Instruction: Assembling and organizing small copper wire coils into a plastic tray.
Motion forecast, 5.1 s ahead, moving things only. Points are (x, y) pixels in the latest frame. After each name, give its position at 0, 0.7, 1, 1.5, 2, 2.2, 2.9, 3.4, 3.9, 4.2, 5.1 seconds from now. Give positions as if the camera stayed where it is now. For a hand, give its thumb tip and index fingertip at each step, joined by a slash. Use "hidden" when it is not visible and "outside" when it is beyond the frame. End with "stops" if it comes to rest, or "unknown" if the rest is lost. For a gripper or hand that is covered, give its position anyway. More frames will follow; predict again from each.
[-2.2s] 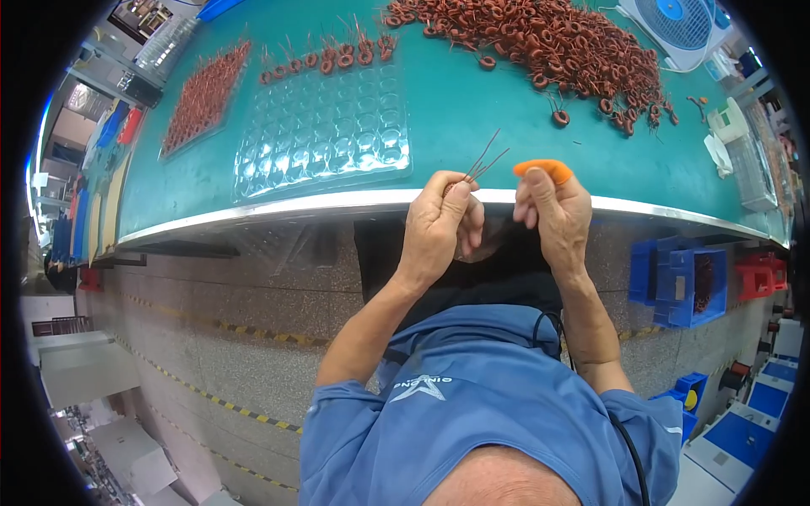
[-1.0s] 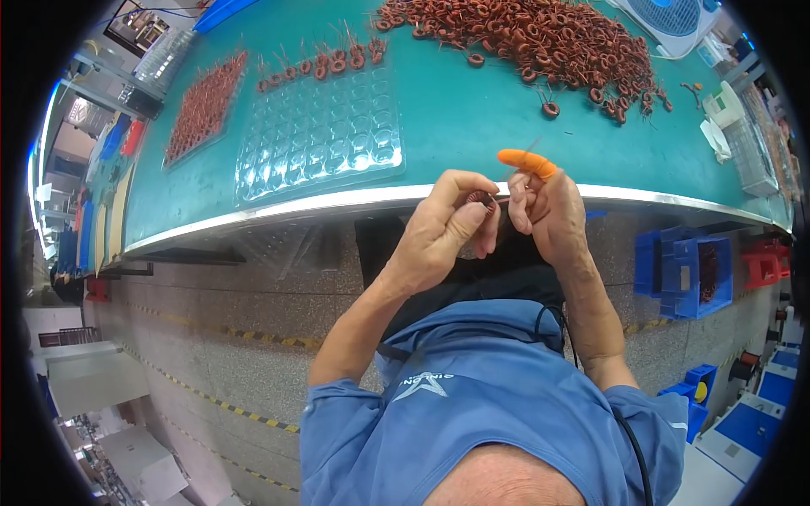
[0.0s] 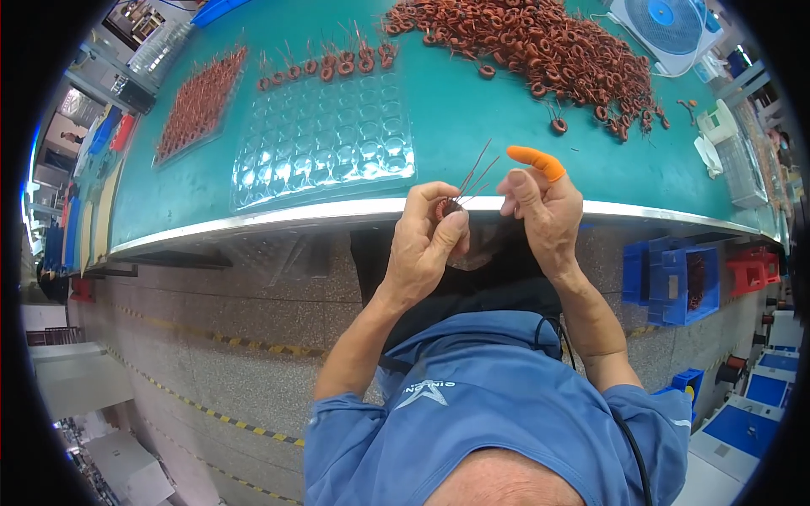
copper wire coil: (449, 209) (419, 234) (421, 226) (401, 188) (295, 68) (298, 71) (306, 78) stops
copper wire coil: (486, 71) (486, 71) (486, 71) (486, 71) (486, 71) (486, 71) (486, 71) (486, 71) (471, 92) (460, 108) (488, 142)
left hand: (462, 214)/(457, 191) (433, 231)/(434, 220) (435, 228)/(427, 204) (424, 189)/(400, 155) (370, 160)/(344, 137) (370, 156)/(351, 135) (362, 156)/(352, 142) (408, 170)/(398, 155) (401, 163)/(395, 144) (453, 120)/(446, 103) (483, 123)/(499, 137)
right hand: (506, 174)/(507, 156) (451, 162)/(448, 173) (469, 161)/(468, 154) (416, 165)/(416, 158) (308, 53)/(310, 53) (303, 58)/(306, 58) (457, 47)/(469, 36) (534, 68)/(524, 56) (481, 61)/(487, 57) (474, 85)/(468, 74) (514, 132)/(514, 127)

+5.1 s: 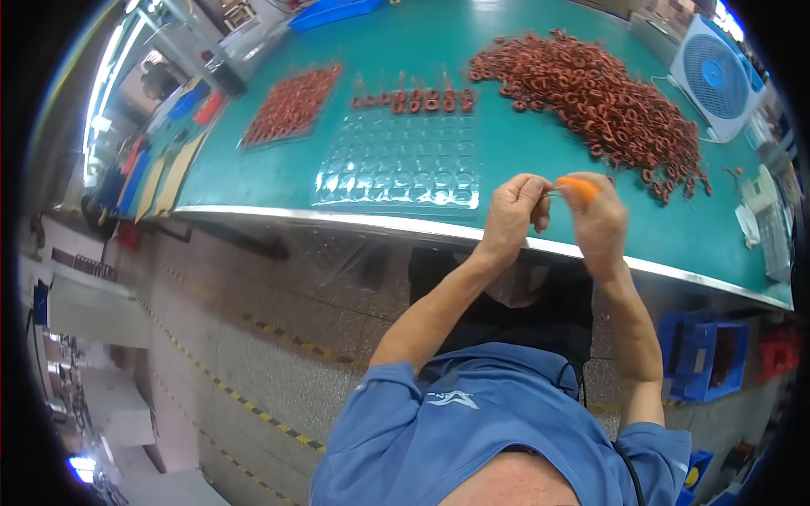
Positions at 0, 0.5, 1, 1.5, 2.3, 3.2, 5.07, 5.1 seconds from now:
copper wire coil: (542, 194) (528, 195) (540, 201) (547, 218) (553, 210) (526, 208) (499, 227) (502, 227)
left hand: (539, 176)/(552, 191) (538, 202)/(541, 187) (541, 205)/(540, 190) (553, 220)/(553, 222) (558, 216)/(551, 204) (533, 216)/(533, 203) (505, 228)/(513, 220) (505, 227)/(513, 221)
right hand: (563, 187)/(564, 183) (573, 190)/(560, 185) (584, 191)/(566, 195) (580, 199)/(570, 205) (578, 206)/(566, 212) (551, 199)/(547, 208) (537, 211)/(525, 214) (536, 210)/(525, 214)

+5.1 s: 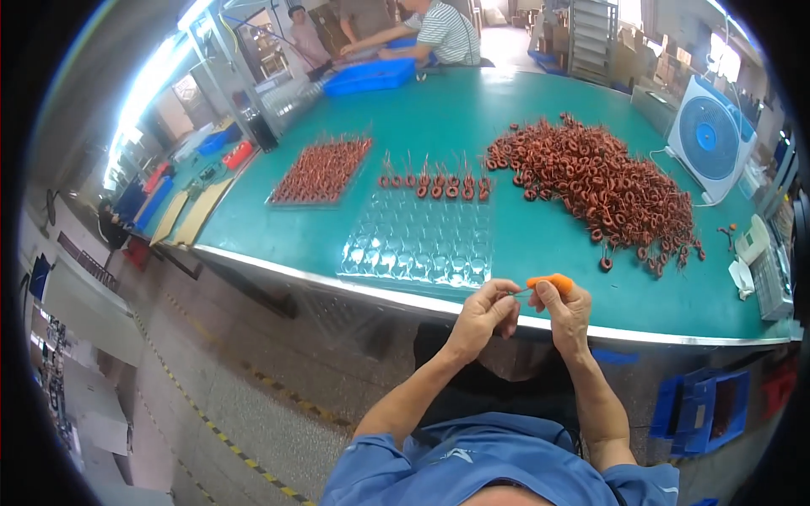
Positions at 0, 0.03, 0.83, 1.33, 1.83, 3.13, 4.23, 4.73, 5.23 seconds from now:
copper wire coil: (506, 297) (508, 297) (491, 289) (494, 289) (425, 183) (406, 185) stops
copper wire coil: hidden hidden hidden hidden hidden hidden (515, 258) (508, 279) (524, 287)
left hand: (511, 298)/(519, 292) (511, 298)/(518, 292) (500, 286)/(500, 282) (501, 288)/(497, 280) (452, 258)/(445, 240) (445, 253)/(443, 249) (509, 242)/(524, 246) (523, 278)/(519, 268) (531, 297)/(535, 276)
right hand: (541, 283)/(530, 286) (540, 282)/(530, 286) (516, 287)/(528, 270) (508, 276)/(511, 261) (437, 167)/(436, 158) (574, 188)/(572, 185) (519, 279)/(516, 242) (525, 263)/(524, 251) (540, 266)/(531, 266)

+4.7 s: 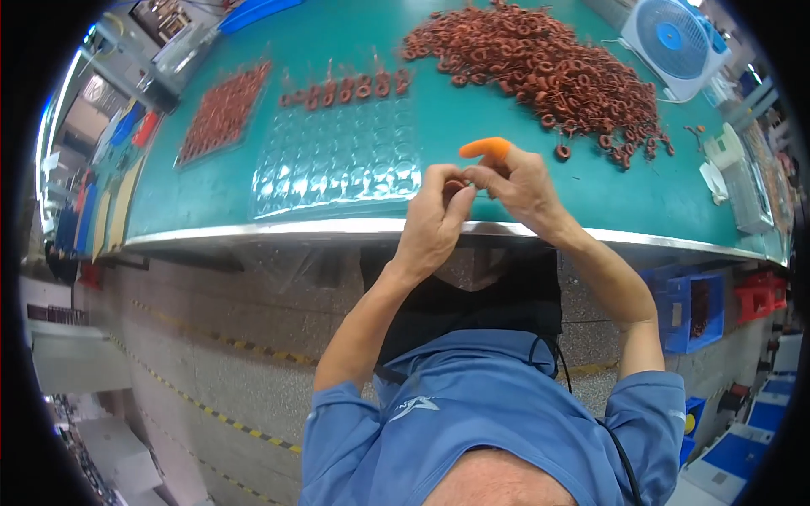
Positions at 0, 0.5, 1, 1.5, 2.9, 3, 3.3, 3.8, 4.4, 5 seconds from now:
copper wire coil: (453, 188) (473, 196) (463, 183) (470, 196) (484, 199) (487, 197) (483, 197) (474, 179) (500, 195) (488, 175)
left hand: (471, 186)/(465, 174) (485, 208)/(486, 182) (480, 186)/(477, 168) (482, 192)/(479, 191) (498, 191)/(498, 192) (482, 195)/(490, 193) (471, 192)/(479, 196) (462, 179)/(456, 159) (492, 209)/(481, 189) (491, 187)/(485, 174)
right hand: (472, 167)/(468, 153) (491, 170)/(480, 170) (507, 173)/(505, 175) (513, 162)/(497, 182) (515, 155)/(513, 173) (507, 159)/(497, 171) (511, 169)/(496, 175) (485, 173)/(476, 186) (496, 178)/(495, 193) (502, 161)/(500, 180)

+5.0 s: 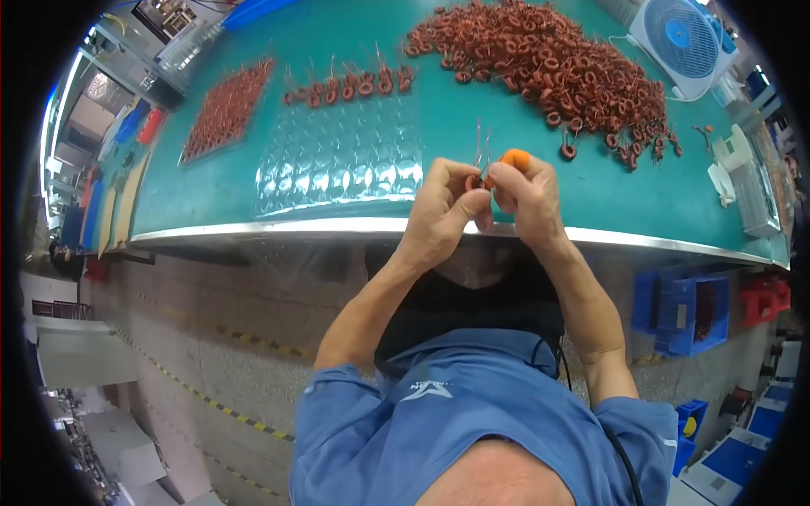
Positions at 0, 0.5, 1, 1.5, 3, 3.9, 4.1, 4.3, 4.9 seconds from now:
copper wire coil: (476, 183) (464, 183) (454, 179) (404, 112) (302, 104) stops
copper wire coil: (463, 76) (463, 76) (463, 76) hidden (466, 86) (459, 176) (471, 177) (486, 197) (477, 179)
left hand: (482, 194)/(477, 180) (466, 181)/(475, 171) (452, 177)/(455, 173) (380, 174)/(365, 155) (381, 175)/(382, 167) (478, 182)/(463, 157) (487, 192)/(480, 168) (497, 208)/(499, 182) (492, 185)/(487, 165)
right hand: (494, 167)/(493, 186) (475, 168)/(473, 167) (478, 163)/(482, 148) (384, 91)/(382, 90) (477, 80)/(470, 74) (476, 154)/(472, 170) (488, 155)/(480, 176) (500, 166)/(488, 182) (505, 184)/(510, 173)

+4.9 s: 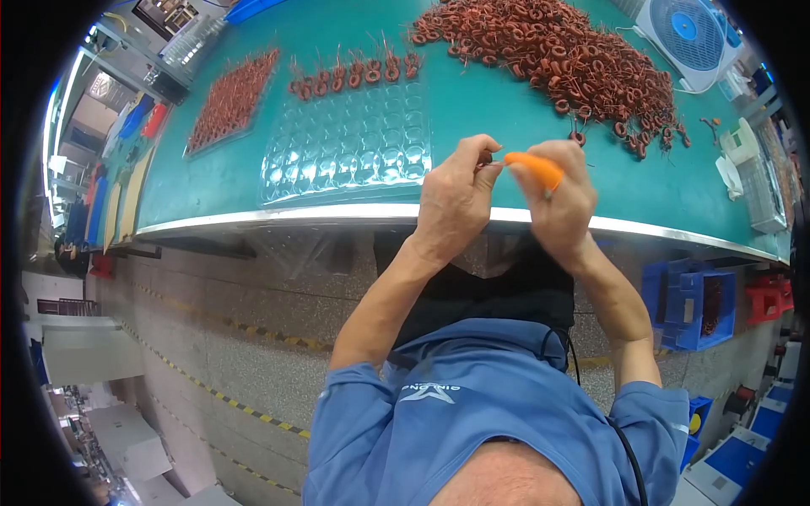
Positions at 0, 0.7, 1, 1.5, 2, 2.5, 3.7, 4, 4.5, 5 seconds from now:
copper wire coil: (483, 158) (466, 174) (473, 169) (468, 166) (478, 178) (477, 189) (478, 189) (471, 184) (481, 183) (465, 204)
left hand: (499, 165)/(494, 145) (484, 169)/(480, 164) (485, 176)/(484, 164) (482, 175)/(481, 152) (490, 185)/(488, 160) (491, 194)/(492, 183) (491, 202)/(476, 180) (475, 183)/(481, 174) (476, 181)/(491, 188) (472, 192)/(474, 194)
right hand: (512, 163)/(518, 153) (512, 140)/(496, 143) (514, 138)/(489, 146) (503, 162)/(488, 167) (511, 152)/(497, 172) (507, 169)/(499, 182) (501, 182)/(500, 198) (502, 171)/(494, 188) (506, 165)/(492, 164) (505, 178)/(489, 186)

